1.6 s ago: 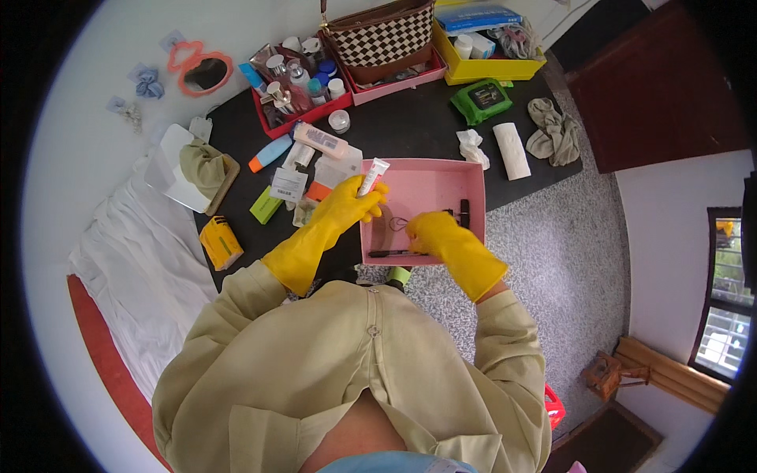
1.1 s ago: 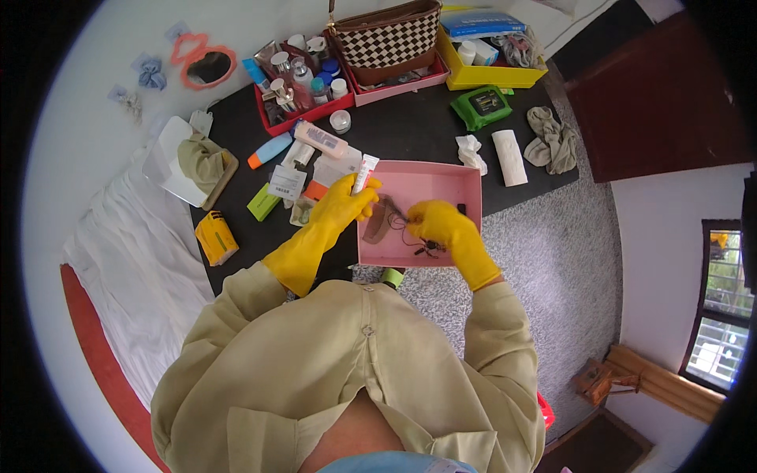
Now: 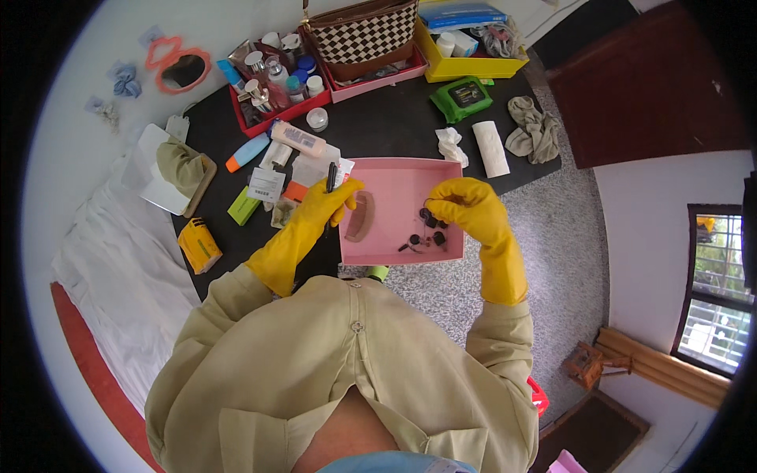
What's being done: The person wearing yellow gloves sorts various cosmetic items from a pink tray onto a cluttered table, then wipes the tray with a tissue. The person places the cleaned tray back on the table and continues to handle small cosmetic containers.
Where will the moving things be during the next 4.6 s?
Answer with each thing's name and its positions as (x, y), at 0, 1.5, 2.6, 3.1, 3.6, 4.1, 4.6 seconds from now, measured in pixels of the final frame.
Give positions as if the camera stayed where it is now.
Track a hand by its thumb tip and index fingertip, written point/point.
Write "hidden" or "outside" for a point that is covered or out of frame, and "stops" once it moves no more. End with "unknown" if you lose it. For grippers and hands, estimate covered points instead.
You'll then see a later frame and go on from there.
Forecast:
white tube with red print: (342, 175) (375, 143) (136, 180) (99, 218) (98, 183) (194, 175) hidden
black pen: (330, 189) (358, 151) (133, 198) (108, 234) (109, 204) hidden hidden
needle with black thread: (425, 210) (416, 175) (253, 149) hidden hidden hidden hidden
left hand: (354, 182)/(359, 192) (394, 153)/(405, 162) (135, 171)/(155, 148) (100, 210)/(106, 184) (104, 184)/(112, 162) (210, 165)/(213, 165) (263, 173)/(261, 159)
right hand: (432, 207)/(431, 199) (427, 180)/(421, 179) (270, 151)/(264, 149) (311, 156)/(314, 152) (424, 93)/(429, 94) (605, 125)/(600, 118) (634, 162)/(627, 152)

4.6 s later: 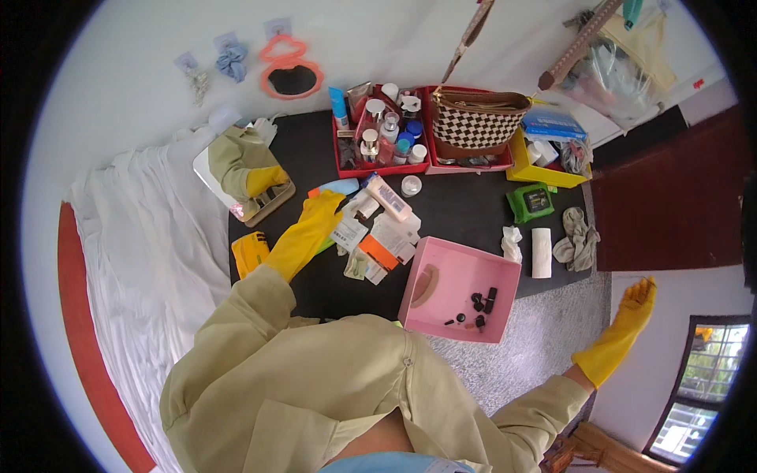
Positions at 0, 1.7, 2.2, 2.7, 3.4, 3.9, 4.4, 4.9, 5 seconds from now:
dark blue thread spool: hidden hidden hidden hidden (613, 169) (621, 218) (612, 227) (590, 147) (583, 152)
flat blue and white box: (551, 122) hidden hidden (524, 108) (554, 123) stops
patterned grey cloth: (574, 156) (568, 141) (560, 150) stops
left hand: (340, 213)/(341, 198) (567, 124)/(563, 119) (576, 128)/(575, 119) (556, 123)/(553, 115) (604, 178)/(607, 159) (608, 227)/(620, 213) (605, 239)/(612, 217) (584, 159)/(583, 139) (580, 161)/(578, 144)
right hand: (653, 288)/(650, 278) (596, 266)/(593, 268) (598, 268)/(595, 270) (592, 267)/(589, 267) (621, 234)/(618, 233) (635, 228)/(633, 227) (616, 228)/(617, 223) (607, 255)/(606, 247) (602, 258)/(600, 251)

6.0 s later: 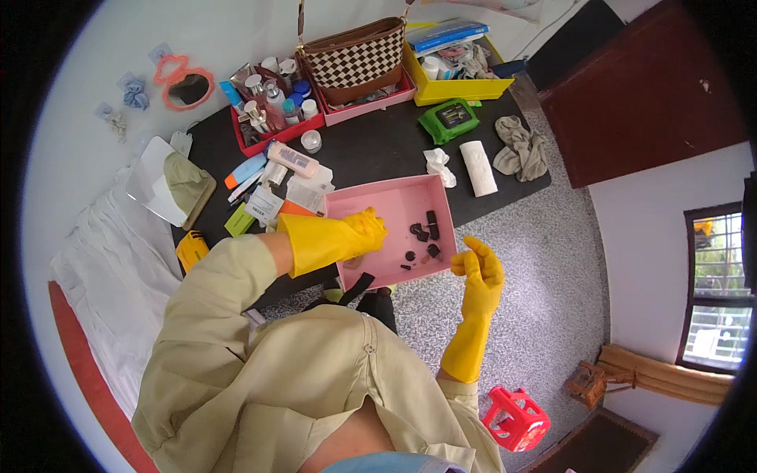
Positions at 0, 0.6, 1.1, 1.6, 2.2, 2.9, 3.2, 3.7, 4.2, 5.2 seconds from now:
brown wooden comb: (355, 255) (370, 201) (288, 264) (307, 253) (351, 187) (278, 262) stops
bunch of small black cosmetic caps: (425, 232) (425, 232) (425, 232) (425, 232) (425, 232) (422, 223) (459, 234) (478, 267) (489, 266) (472, 264)
left hand: (365, 246)/(373, 241) (369, 222)/(375, 201) (286, 251)/(284, 247) (303, 230)/(307, 223) (348, 186)/(343, 174) (267, 245)/(259, 230) (379, 235)/(383, 220) (438, 236)/(434, 231) (426, 247)/(435, 239) (412, 247)/(410, 244)
right hand: (471, 253)/(470, 241) (432, 243)/(434, 226) (413, 217)/(425, 200) (414, 210)/(418, 198) (466, 226)/(466, 209) (420, 227)/(425, 217) (463, 233)/(459, 226) (493, 254)/(484, 232) (510, 258)/(493, 238) (488, 248)/(471, 239)

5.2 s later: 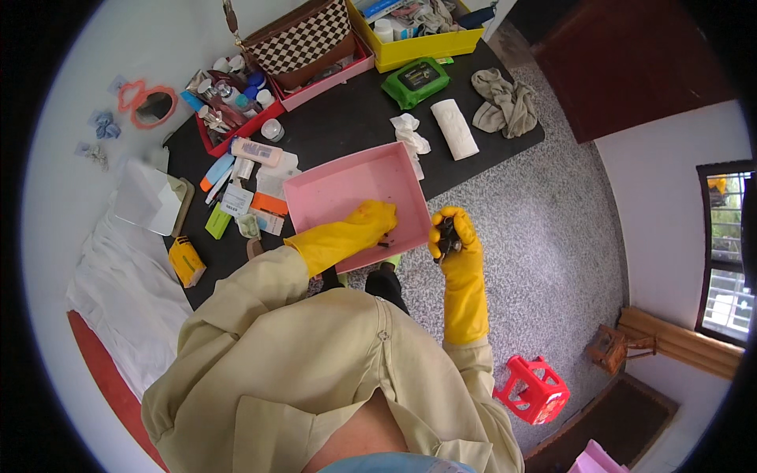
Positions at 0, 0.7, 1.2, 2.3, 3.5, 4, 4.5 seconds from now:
black pen: (226, 193) (226, 193) (226, 193) (226, 193) (226, 193) (226, 193) (207, 206)
bunch of small black cosmetic caps: (448, 236) (451, 234) (436, 236) (255, 203) hidden hidden hidden
small black pen cap: (383, 245) (385, 246) (379, 206) hidden hidden hidden hidden
left hand: (392, 222)/(391, 219) (387, 235)/(387, 229) (371, 210)/(376, 208) (228, 250)/(233, 246) (259, 263)/(262, 255) (236, 257)/(239, 250) (190, 250)/(196, 240)
right hand: (464, 217)/(446, 209) (469, 217)/(453, 210) (445, 220)/(433, 211) (255, 197)/(264, 195) (244, 174)/(246, 171) (224, 185)/(227, 182) (217, 204)/(212, 197)

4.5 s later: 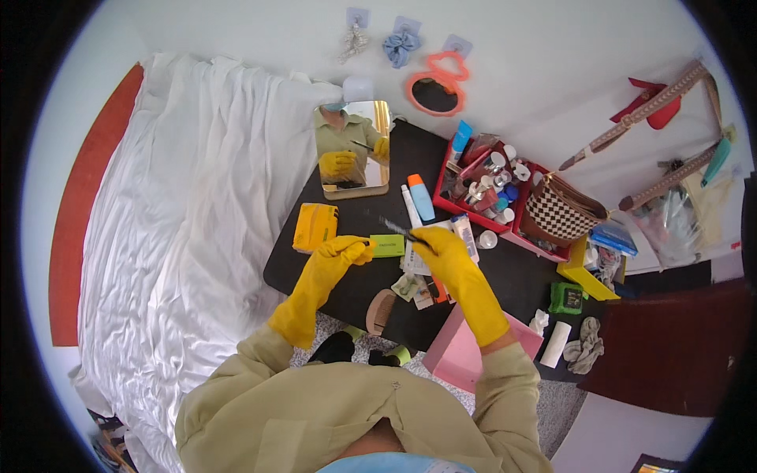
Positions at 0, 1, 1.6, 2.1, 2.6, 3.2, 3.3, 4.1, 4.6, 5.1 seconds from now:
pink tray: (475, 349) (475, 349) (475, 349) (475, 349) (475, 349) (475, 349) (475, 349) (475, 349) (474, 344) (481, 311)
black pen: (405, 233) (447, 287) (406, 271) (426, 257) (405, 255) (403, 272) (405, 274) (372, 274) stops
small black pen cap: hidden (426, 278) hidden hidden hidden (379, 251) (386, 257) hidden hidden hidden
left hand: (361, 247)/(369, 244) (418, 283)/(420, 280) (342, 241)/(337, 221) (303, 243)/(296, 231) (343, 260)/(340, 251) (369, 244)/(378, 246) (375, 248)/(384, 251) (335, 255)/(341, 255) (378, 278)/(383, 256) (426, 315)/(440, 295)
right hand: (415, 244)/(414, 232) (473, 309)/(473, 296) (419, 279)/(421, 275) (443, 267)/(445, 260) (425, 271)/(425, 264) (427, 291)/(427, 282) (428, 294)/(428, 286) (519, 338)/(522, 330) (457, 388)/(461, 387) (521, 383)/(529, 376)

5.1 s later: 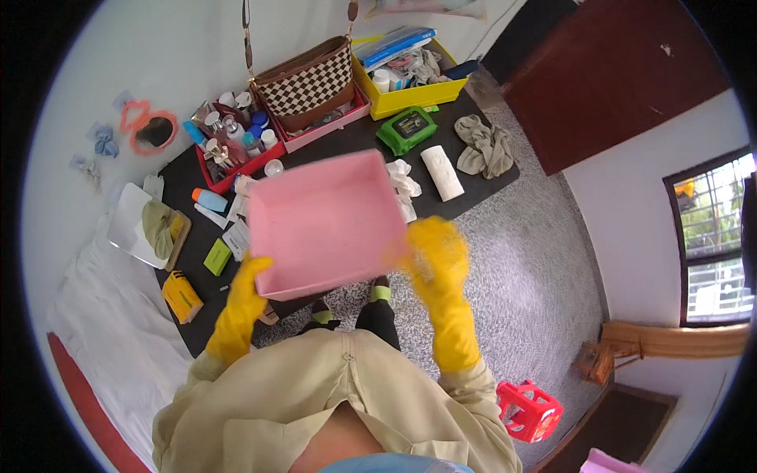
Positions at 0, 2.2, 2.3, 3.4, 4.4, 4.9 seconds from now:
pink tray: (329, 223) (348, 332) (348, 332) (366, 327) stops
orange and white card packet: (272, 240) (272, 240) (272, 240) (296, 248) (305, 267) (294, 255)
white paper slips: hidden (283, 217) (285, 218) (316, 225) stops
folded green banknote: (256, 267) (256, 267) (256, 267) (271, 285) (246, 223) (246, 223)
left hand: (272, 279)/(265, 254) (360, 378)/(333, 379) (360, 377)/(332, 378) (378, 369)/(352, 373) (373, 360)/(350, 363) (377, 363)/(349, 367)
right hand: (411, 250)/(408, 237) (311, 249)/(288, 221) (308, 254)/(286, 225) (287, 283)/(260, 277) (314, 273)/(283, 261) (313, 276)/(301, 265)

